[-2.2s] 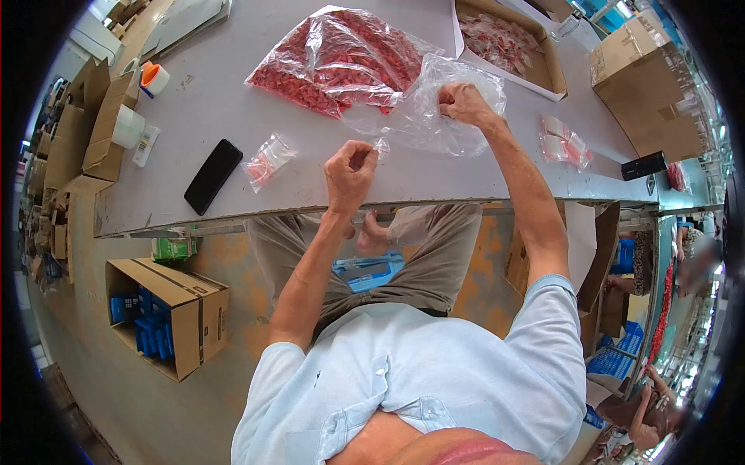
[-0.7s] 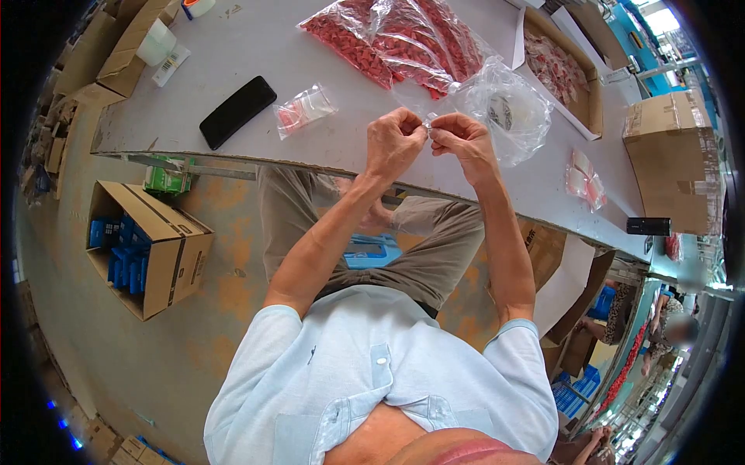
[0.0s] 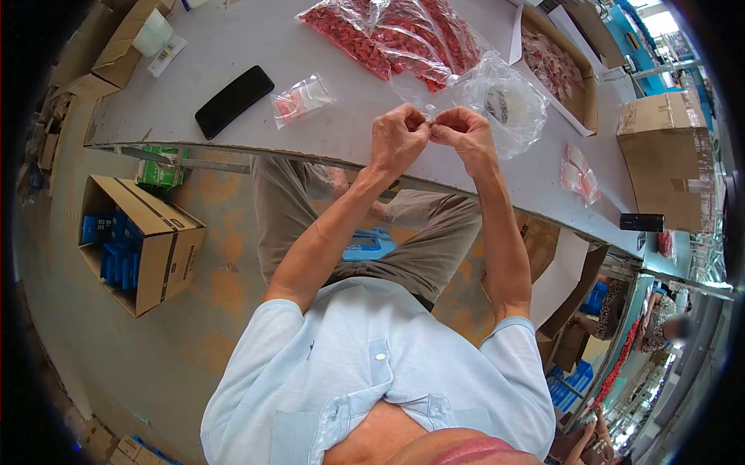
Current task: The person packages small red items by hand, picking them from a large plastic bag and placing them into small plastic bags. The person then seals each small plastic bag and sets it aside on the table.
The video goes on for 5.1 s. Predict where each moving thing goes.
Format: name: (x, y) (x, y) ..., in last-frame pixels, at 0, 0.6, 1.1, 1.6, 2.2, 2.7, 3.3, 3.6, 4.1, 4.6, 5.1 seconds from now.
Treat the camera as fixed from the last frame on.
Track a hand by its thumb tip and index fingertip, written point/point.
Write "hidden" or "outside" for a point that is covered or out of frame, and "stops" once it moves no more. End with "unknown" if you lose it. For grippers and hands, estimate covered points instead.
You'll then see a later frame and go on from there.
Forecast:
small clear zip bag: (428, 115) (402, 110) (400, 105) (399, 101) (398, 106) (395, 105) (398, 106) (398, 106) (398, 105) (399, 106) (395, 111)
small red plastic piece: hidden hidden hidden (414, 85) (399, 101) (397, 102) (399, 105) (397, 105) (400, 104) (403, 107) (402, 112)
left hand: (427, 123)/(423, 122) (395, 109)/(395, 110) (392, 107)/(390, 108) (389, 101)/(388, 102) (391, 103)/(391, 105) (391, 104)/(392, 104) (394, 104)/(393, 104) (393, 106)/(393, 105) (392, 105)/(393, 106) (392, 106)/(393, 106) (393, 112)/(395, 110)
right hand: (434, 124)/(435, 119) (435, 111)/(436, 110) (396, 68)/(394, 59) (414, 90)/(417, 84) (405, 107)/(406, 95) (400, 110)/(398, 97) (408, 109)/(404, 106) (405, 110)/(402, 100) (412, 107)/(407, 102) (414, 115)/(410, 106) (398, 114)/(397, 107)

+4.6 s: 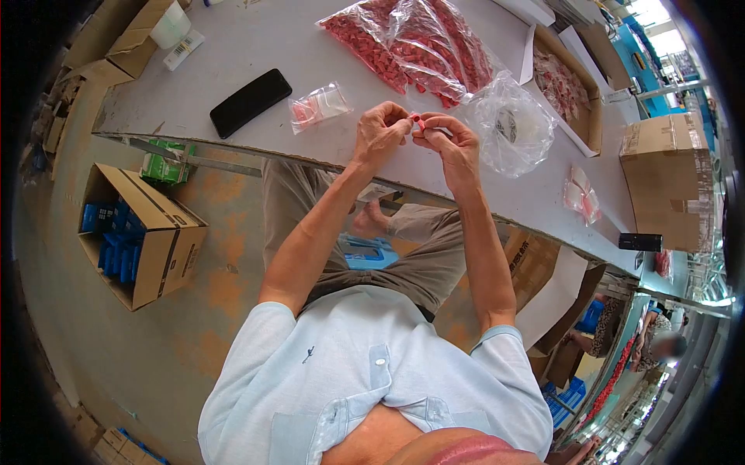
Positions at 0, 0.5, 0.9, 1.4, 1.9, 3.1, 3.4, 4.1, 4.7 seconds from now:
small clear zip bag: (416, 121) (411, 125) (417, 128) (434, 144) (433, 157) (430, 157) (432, 156) (440, 166) (515, 154)
small red plastic piece: (419, 122) (418, 127) (417, 131) (435, 153) (428, 166) (430, 162) (431, 162) (437, 173) (513, 150)
left hand: (409, 120)/(409, 120) (409, 126)/(411, 124) (407, 126)/(407, 125) (424, 134)/(421, 140) (432, 148)/(431, 144) (426, 143)/(428, 141) (427, 143)/(428, 140) (439, 158)/(438, 155) (424, 135)/(423, 137)
right hand: (430, 130)/(426, 122) (413, 128)/(413, 121) (427, 124)/(427, 123) (438, 143)/(439, 135) (448, 147)/(443, 145) (446, 150)/(443, 149) (451, 154)/(448, 153) (455, 161)/(453, 159) (530, 156)/(524, 151)

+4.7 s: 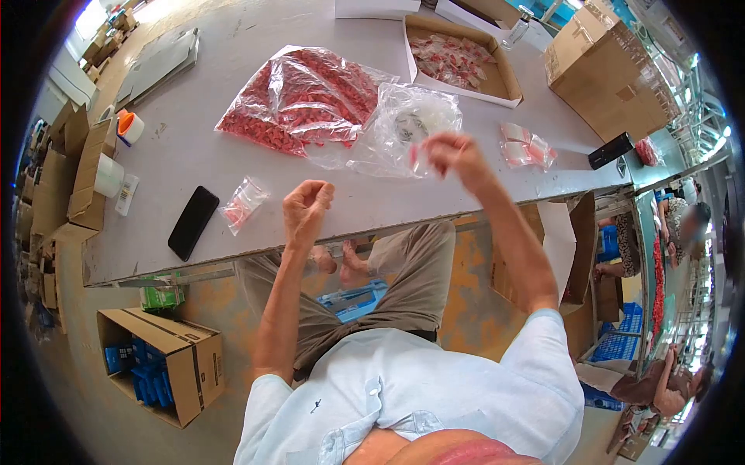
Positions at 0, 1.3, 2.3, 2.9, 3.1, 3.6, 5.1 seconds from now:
small clear zip bag: hidden hidden (300, 183) (320, 193) (323, 194) (330, 196) (334, 193)
left hand: (330, 187)/(331, 188) (253, 217)/(246, 209) (300, 191)/(302, 192) (323, 190)/(318, 195) (327, 194)/(322, 197) (327, 197)/(326, 196) (332, 200)/(330, 196)
right hand: (432, 151)/(424, 149) (263, 180)/(265, 177) (327, 171)/(323, 170) (322, 188)/(324, 187) (325, 186)/(324, 188) (335, 191)/(333, 193) (338, 193)/(339, 193)

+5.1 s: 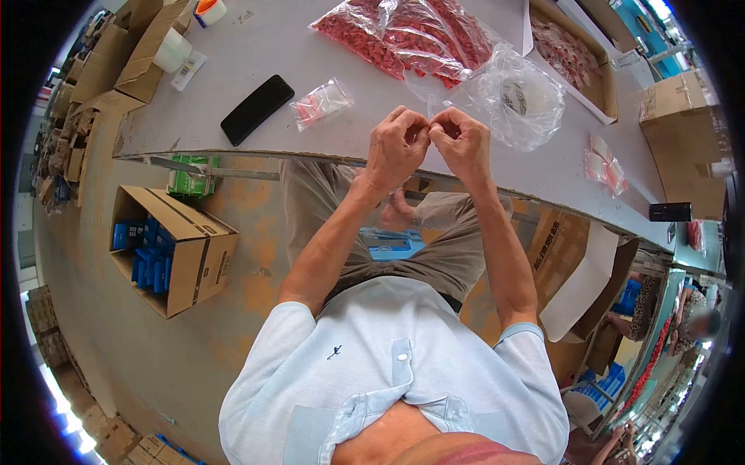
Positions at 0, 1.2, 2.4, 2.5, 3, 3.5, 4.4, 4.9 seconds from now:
small clear zip bag: (430, 123) (450, 127) (451, 112) (451, 110) (448, 108) (445, 110) (451, 117) (411, 100)
left hand: (425, 129)/(424, 124) (443, 125)/(442, 119) (439, 115)/(439, 112) (438, 113)/(438, 110) (434, 111)/(434, 109) (437, 111)/(436, 110) (445, 120)/(443, 117) (395, 100)/(398, 99)
right hand: (435, 125)/(434, 126) (453, 134)/(453, 134) (514, 105)/(512, 100) (515, 106)/(512, 100) (524, 95)/(519, 93) (454, 116)/(451, 111) (458, 115)/(456, 114) (449, 100)/(446, 93)

